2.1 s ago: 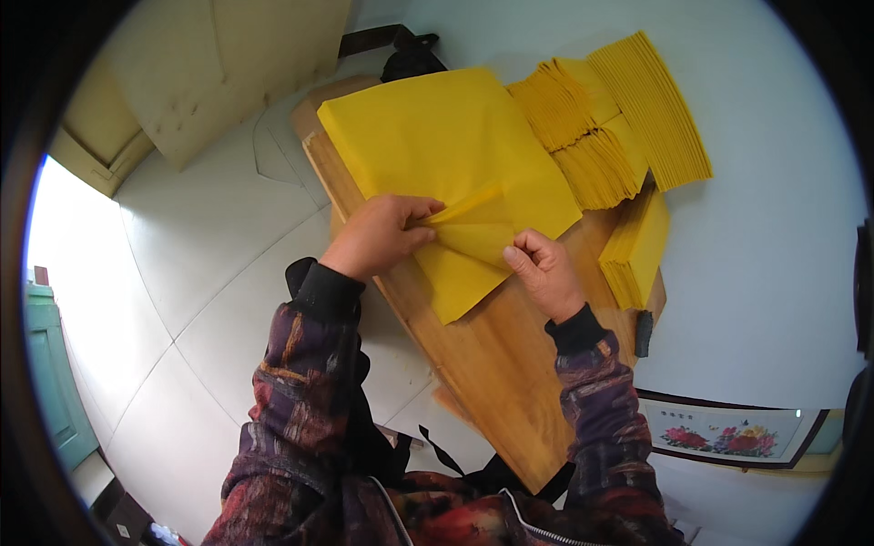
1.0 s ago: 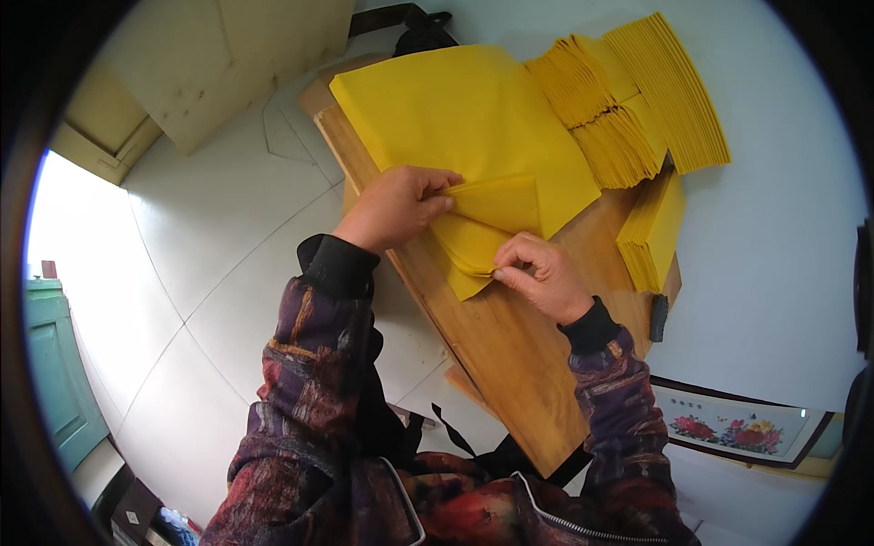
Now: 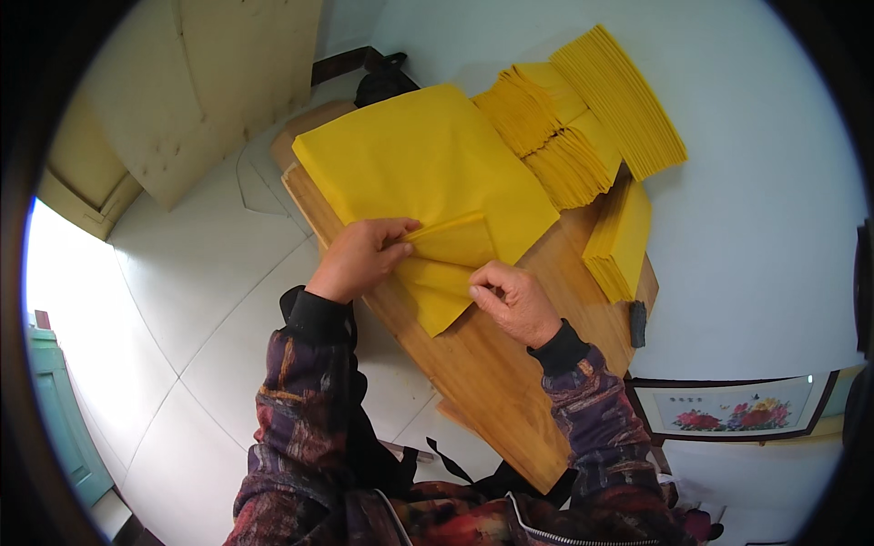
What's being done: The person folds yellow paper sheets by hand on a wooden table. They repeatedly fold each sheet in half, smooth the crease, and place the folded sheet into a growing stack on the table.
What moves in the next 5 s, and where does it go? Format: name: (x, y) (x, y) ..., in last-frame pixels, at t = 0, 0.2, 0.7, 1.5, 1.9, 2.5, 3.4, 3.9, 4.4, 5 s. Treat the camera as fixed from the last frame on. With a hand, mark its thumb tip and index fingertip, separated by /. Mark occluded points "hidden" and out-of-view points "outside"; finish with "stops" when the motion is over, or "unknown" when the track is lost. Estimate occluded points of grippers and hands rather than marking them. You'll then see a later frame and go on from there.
bunch of yellow paper sheets: (423, 183) (424, 182) (421, 185) (416, 193) (416, 193) (415, 191) (423, 183) (471, 198) (529, 320) (525, 349)
left hand: (404, 247)/(409, 233) (405, 247)/(410, 233) (405, 256)/(412, 233) (406, 247)/(413, 227) (406, 246)/(414, 228) (406, 248)/(413, 227) (401, 255)/(411, 231) (396, 284)/(409, 241) (483, 435)/(502, 424) (475, 435)/(485, 399)
right hand: (474, 292)/(481, 291) (488, 254)/(501, 244) (472, 246)/(480, 249) (471, 304)/(473, 300) (473, 302)/(475, 299) (475, 301)/(479, 297) (484, 252)/(496, 238) (510, 294)/(516, 287) (575, 370)/(578, 370) (542, 408)/(554, 403)

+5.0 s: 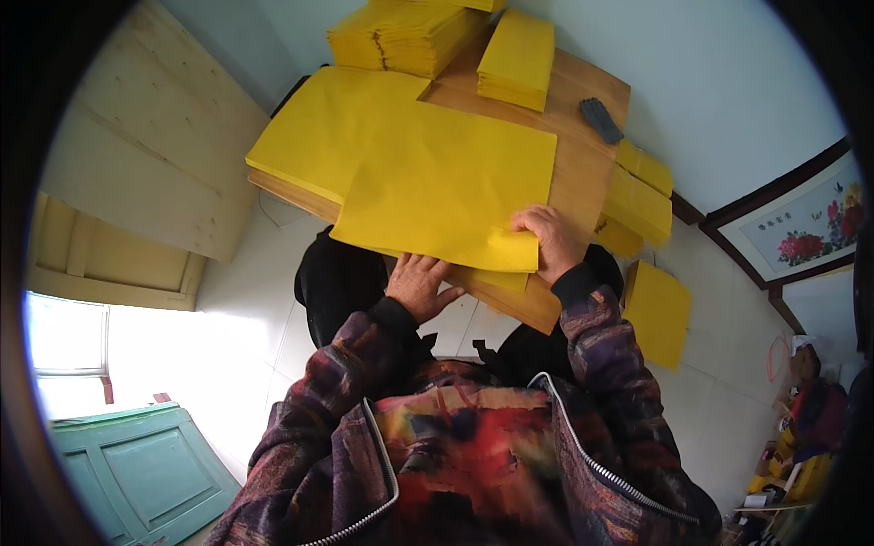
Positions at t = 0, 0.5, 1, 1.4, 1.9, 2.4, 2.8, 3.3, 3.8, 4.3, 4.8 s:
bunch of yellow paper sheets: (448, 187) (448, 177) (517, 140) (551, 177) (561, 146) (596, 106) (560, 136) (493, 184) (485, 217) (492, 214) (485, 207)
single yellow paper sheet: (457, 225) (453, 231) (470, 210) (475, 206) (490, 194) (383, 133) (356, 125) (342, 122) stops
left hand: (459, 293)/(452, 254) (459, 291)/(456, 248) (396, 219)/(377, 195) (388, 215)/(364, 198) (394, 192)/(386, 194) (285, 108)/(284, 111) (268, 159)/(270, 160) (317, 155)/(300, 129) (424, 309)/(459, 258) (433, 276)/(454, 230) (439, 278)/(457, 234)
right hand: (516, 242)/(520, 229) (529, 242)/(521, 225) (625, 206)/(620, 200) (628, 214)/(622, 204) (640, 147)/(630, 134) (692, 115)/(680, 94) (646, 128)/(635, 110) (575, 240)/(570, 227) (556, 301)/(550, 289) (566, 306)/(553, 288) (509, 309)/(507, 298)

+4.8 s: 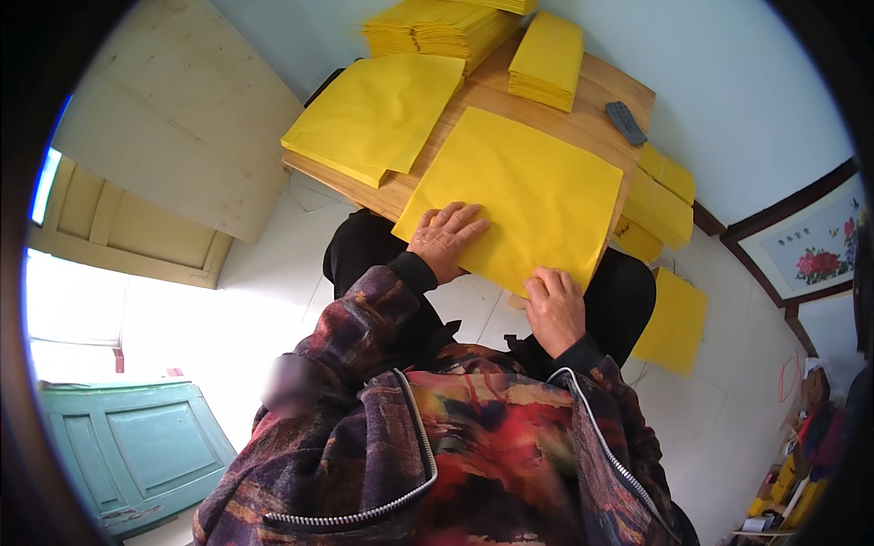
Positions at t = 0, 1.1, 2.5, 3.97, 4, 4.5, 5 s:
single yellow paper sheet: (377, 112) (378, 103) (495, 203) (514, 203) stops
left hand: (465, 265)/(485, 223) (400, 159)/(402, 154) (390, 237)/(372, 222) (397, 224)/(397, 211) stops
right hand: (532, 298)/(530, 287) (530, 308)/(534, 289) (569, 270)/(574, 246) (576, 278)/(585, 256) (576, 278)/(585, 257) (574, 276)/(586, 256) (575, 270)/(588, 249)

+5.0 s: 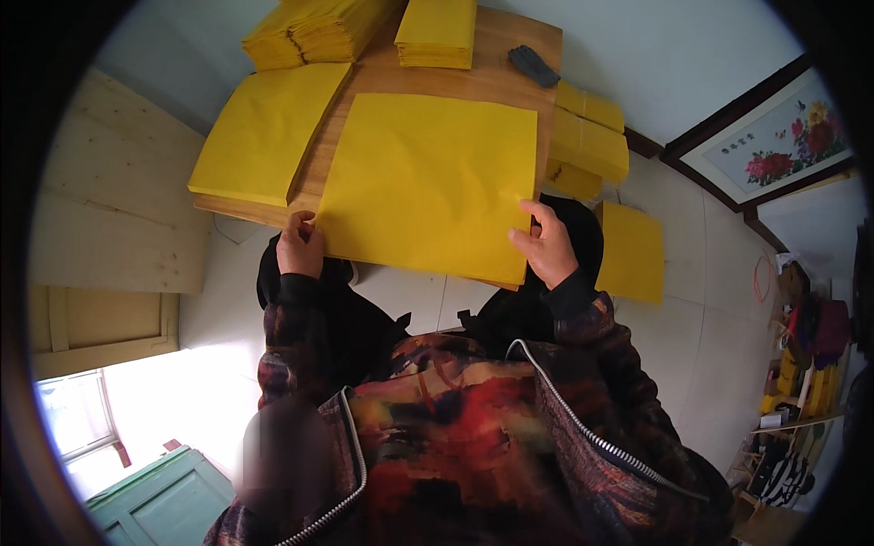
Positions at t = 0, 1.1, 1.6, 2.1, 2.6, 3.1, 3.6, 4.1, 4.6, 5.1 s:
bunch of yellow paper sheets: (430, 182) (430, 182) (430, 182) (430, 182) (436, 177) (438, 178) (431, 186) (425, 188) (429, 189) (422, 208)
right hand: (511, 231)/(520, 205) (525, 248)/(534, 230) (523, 243)/(534, 216) (526, 243)/(538, 213) (475, 272)/(469, 258) (472, 253)/(471, 247) (443, 274)/(450, 249) (450, 266)/(456, 241) (456, 261)/(457, 233) (470, 267)/(461, 239)

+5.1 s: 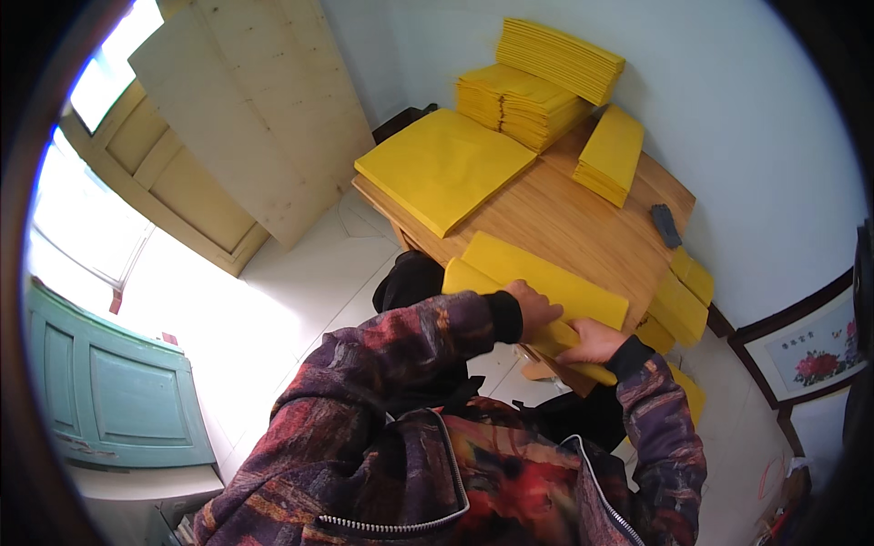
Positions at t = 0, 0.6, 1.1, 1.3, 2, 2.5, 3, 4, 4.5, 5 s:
bunch of yellow paper sheets: (535, 300) (541, 301) (543, 307) (539, 319) (545, 318) (525, 316) (524, 318) (512, 310) (502, 311) (494, 307)
left hand: (534, 333)/(538, 319) (521, 336)/(535, 320) (522, 327)/(525, 313) (524, 323)/(535, 309) (514, 330)/(521, 310) (511, 324)/(525, 305) (503, 333)/(520, 312) (474, 324)/(476, 288) (502, 339)/(508, 312) (498, 341)/(507, 322)
right hand: (558, 362)/(559, 338) (567, 360)/(573, 340) (560, 349)/(573, 323) (547, 363)/(554, 331) (560, 354)/(570, 323) (555, 369)/(558, 343) (549, 381)/(550, 359) (537, 385)/(539, 359) (531, 385)/(531, 361) (532, 382)/(549, 360)

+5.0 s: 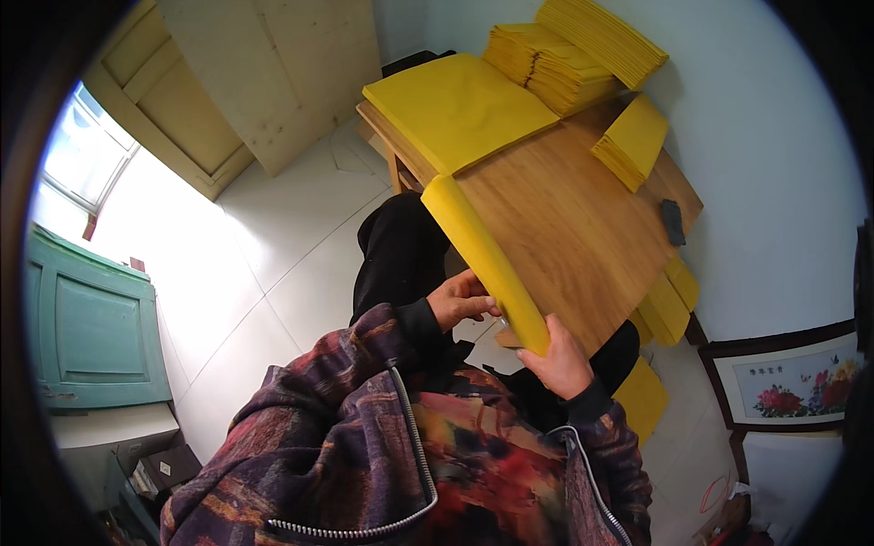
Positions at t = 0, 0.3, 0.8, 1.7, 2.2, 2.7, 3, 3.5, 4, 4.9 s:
bunch of yellow paper sheets: (492, 265) (499, 264) (498, 307) (515, 296) (516, 296) (529, 293) (545, 277) (571, 235) (563, 233) (554, 245)
left hand: (493, 303)/(503, 283) (483, 319)/(486, 298) (472, 275)/(491, 266) (479, 268)/(488, 263) (484, 266)/(492, 261) (491, 266)/(510, 253) (515, 248)/(529, 232) (531, 229)/(569, 211) (520, 306)/(560, 278) (486, 309)/(528, 280)
right hand: (520, 352)/(541, 331) (522, 353)/(539, 328) (534, 387)/(524, 355) (553, 359)/(568, 339) (553, 333)/(562, 337) (569, 320)/(572, 329) (580, 308)/(581, 313) (609, 256)/(606, 256) (621, 227)/(618, 227) (627, 217)/(625, 215)

